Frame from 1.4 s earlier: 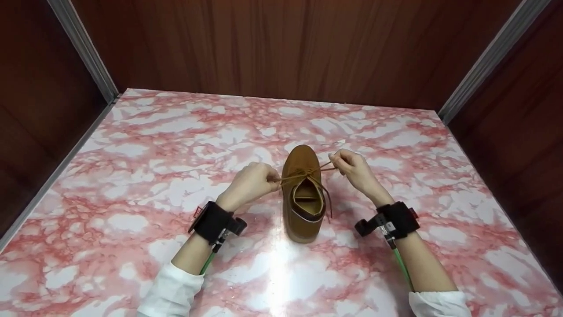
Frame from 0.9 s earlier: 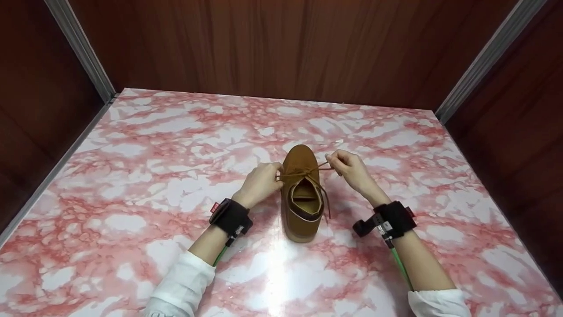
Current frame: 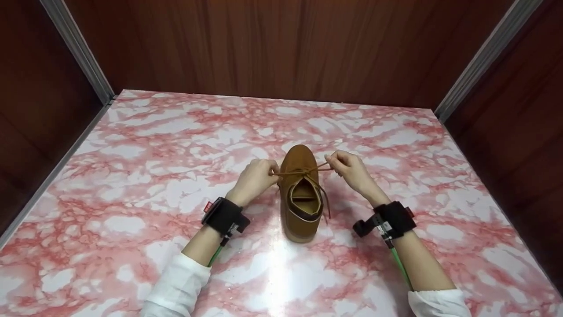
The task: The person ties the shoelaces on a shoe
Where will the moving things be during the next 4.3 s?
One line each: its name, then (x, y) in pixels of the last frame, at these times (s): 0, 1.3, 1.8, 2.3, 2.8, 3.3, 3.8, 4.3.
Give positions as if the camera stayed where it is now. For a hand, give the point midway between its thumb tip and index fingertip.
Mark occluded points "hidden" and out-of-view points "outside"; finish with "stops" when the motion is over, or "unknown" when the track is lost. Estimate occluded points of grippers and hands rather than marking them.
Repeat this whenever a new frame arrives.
left hand: (284, 175) (279, 192) (286, 175) (282, 183) (280, 187) (280, 186) (282, 175) (297, 171)

